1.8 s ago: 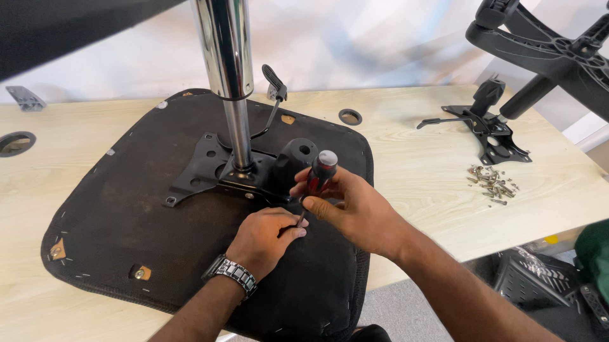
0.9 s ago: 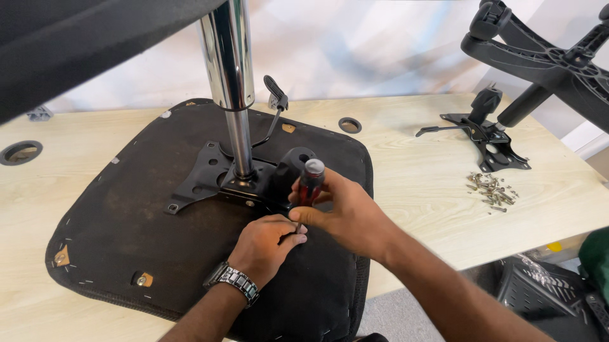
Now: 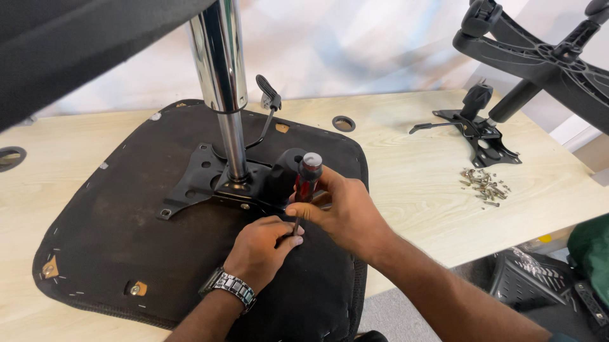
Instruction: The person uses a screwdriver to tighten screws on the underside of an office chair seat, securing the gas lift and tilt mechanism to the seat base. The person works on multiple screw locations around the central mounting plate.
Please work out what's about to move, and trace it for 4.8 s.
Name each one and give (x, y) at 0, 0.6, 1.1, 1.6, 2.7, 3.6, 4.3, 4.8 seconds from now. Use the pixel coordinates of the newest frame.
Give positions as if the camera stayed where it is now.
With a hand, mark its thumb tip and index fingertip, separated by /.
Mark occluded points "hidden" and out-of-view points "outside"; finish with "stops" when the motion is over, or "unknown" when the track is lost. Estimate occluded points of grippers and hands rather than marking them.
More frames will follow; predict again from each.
red and black screwdriver: (306, 184) (304, 193) (308, 190) (301, 196) (314, 182) (308, 199) (316, 199) (302, 201)
right hand: (287, 210)/(296, 190) (296, 218)/(290, 205) (293, 215)/(296, 196) (293, 227)/(284, 212) (306, 206)/(301, 191) (300, 226)/(292, 205) (298, 226)/(301, 210) (298, 228)/(286, 200)

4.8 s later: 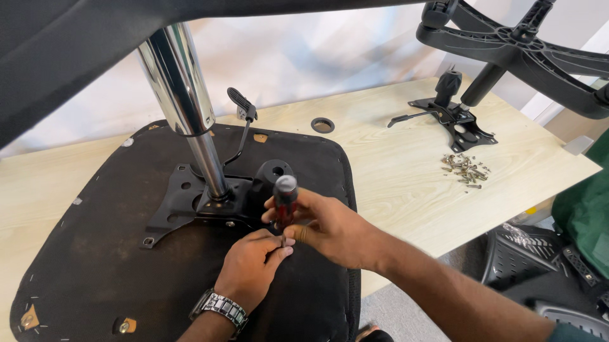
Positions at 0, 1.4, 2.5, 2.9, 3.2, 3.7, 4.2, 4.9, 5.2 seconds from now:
red and black screwdriver: (285, 205) (297, 208) (315, 199) (364, 237) (387, 248) (376, 184) (348, 146) (347, 154) (354, 169)
black chair seat with gas lift: (204, 235) (204, 235) (204, 235) (204, 235) (204, 235) (228, 222) (233, 224) (233, 219) (232, 213)
left hand: (289, 249)/(289, 242) (293, 252)/(289, 250) (291, 251)/(292, 239) (289, 248)/(292, 240) (295, 244)/(296, 240) (305, 255)/(302, 239) (310, 269)/(304, 254) (289, 284)/(290, 268) (261, 289)/(267, 274)
right hand: (284, 233)/(269, 207) (285, 238)/(278, 228) (295, 225)/(294, 213) (358, 249)/(357, 248) (374, 262)/(376, 259) (364, 193)/(363, 184) (340, 155)/(333, 137) (340, 165)/(330, 141) (347, 181)/(341, 154)

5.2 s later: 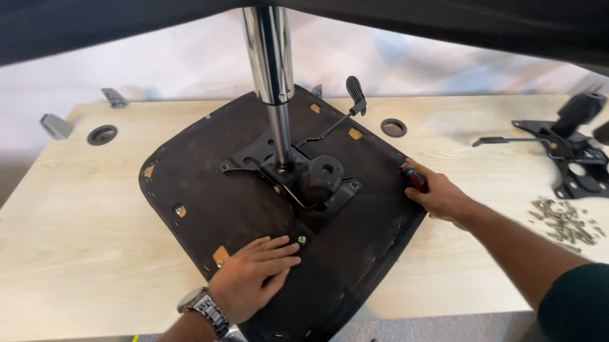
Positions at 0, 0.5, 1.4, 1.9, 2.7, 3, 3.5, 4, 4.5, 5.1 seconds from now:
red and black screwdriver: (417, 181) (418, 189) (394, 230) (400, 199) (408, 271) (397, 284) (392, 294) (338, 245) (329, 251) (326, 237)
black chair seat with gas lift: (281, 195) (278, 189) (268, 194) (268, 194) (291, 200) (290, 203) (293, 200) (291, 198) stops
left hand: (287, 274)/(297, 262) (268, 264)/(280, 251) (260, 259)/(239, 237) (299, 254)/(256, 232) (277, 258)/(257, 215) (267, 255)/(255, 210) (265, 244)/(257, 203) (301, 222)/(272, 183) (291, 218)/(282, 206) (293, 213)/(281, 199)
right hand: (405, 191)/(406, 160) (404, 199)/(411, 170) (383, 240)/(398, 209) (386, 203)/(390, 217) (388, 271)/(397, 283) (377, 285)/(389, 300) (371, 292)/(388, 308) (323, 255)/(329, 247) (315, 266)/(315, 263) (311, 243)/(323, 246)

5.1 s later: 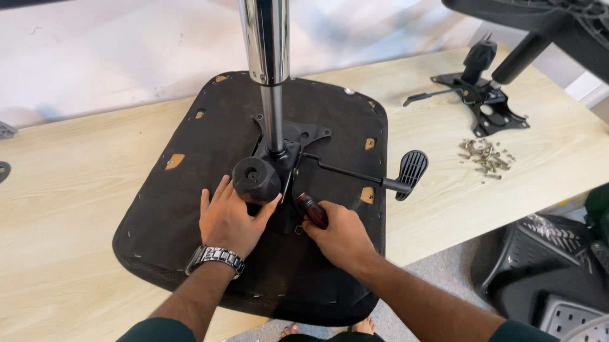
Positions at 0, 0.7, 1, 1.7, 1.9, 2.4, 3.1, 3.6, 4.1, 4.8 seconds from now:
red and black screwdriver: (316, 215) (317, 210) (316, 209) (318, 213) (319, 214) (317, 208) (317, 207) (317, 207) (318, 207) (440, 237)
left hand: (276, 199)/(258, 190) (275, 196)/(257, 187) (275, 198)/(257, 188) (274, 199)/(251, 180) (273, 200)/(248, 178) (280, 207)/(244, 181) (279, 206)/(247, 186) (279, 207)/(249, 185) (279, 207)/(248, 182) (319, 260)/(310, 229)
right hand: (303, 225)/(314, 225) (310, 223)/(312, 223) (309, 225)/(311, 222) (309, 229)/(310, 224) (309, 228)/(310, 222) (305, 221)/(310, 219) (307, 220)/(311, 219) (308, 218)/(310, 215) (309, 220)/(311, 216) (417, 237)/(422, 245)

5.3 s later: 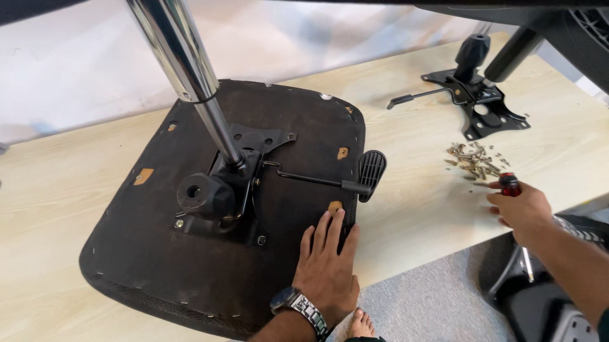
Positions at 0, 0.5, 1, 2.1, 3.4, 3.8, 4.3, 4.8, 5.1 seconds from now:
red and black screwdriver: (511, 190) (501, 191) (511, 180) (504, 164) (361, 137) (361, 164) (367, 147) (382, 183) (385, 205)
small metal screw: hidden hidden hidden hidden (343, 142) (347, 167) (345, 154) (363, 184) (364, 204)
left hand: (352, 276)/(352, 224) (340, 285)/(343, 220) (326, 290)/(338, 226) (351, 228)/(331, 195) (318, 256)/(283, 191) (293, 278)/(265, 204) (272, 263)/(241, 229) (255, 275)/(236, 232) (226, 265)/(227, 233)
right hand: (489, 199)/(494, 191) (480, 199)/(495, 201) (489, 187)/(495, 184) (484, 165)/(493, 173) (346, 145)/(356, 155) (351, 171)/(362, 177) (349, 153)/(358, 166) (365, 190)/(371, 202) (368, 212)/(374, 218)

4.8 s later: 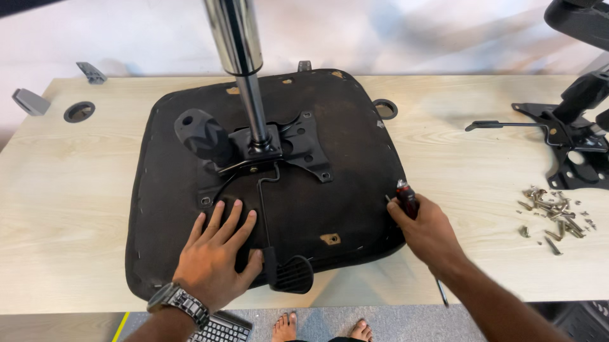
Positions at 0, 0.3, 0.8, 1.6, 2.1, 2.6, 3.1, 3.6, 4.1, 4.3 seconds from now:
red and black screwdriver: (409, 203) (405, 226) (380, 198) (350, 175) (338, 169) (366, 175) (359, 131) (355, 131) (335, 130) (330, 130)
black chair seat with gas lift: (264, 179) (260, 176) (244, 176) stops
small metal screw: (388, 199) (383, 219) (354, 198) (322, 183) (312, 179) (316, 178) (320, 179) (320, 179) (320, 179) hidden
left hand: (258, 253)/(253, 209) (235, 235)/(244, 207) (294, 196)/(296, 185) (306, 181)/(295, 184) (307, 185)/(307, 180) (318, 183)/(314, 181) (318, 186)/(320, 181) stops
right hand: (389, 205)/(393, 219) (385, 228)/(390, 235) (359, 205)/(364, 209) (329, 179)/(331, 186) (318, 180)/(329, 185) (356, 145)/(352, 155) (359, 118)/(357, 108) (351, 122)/(350, 111) (317, 138)/(326, 120) (317, 143)/(321, 117)

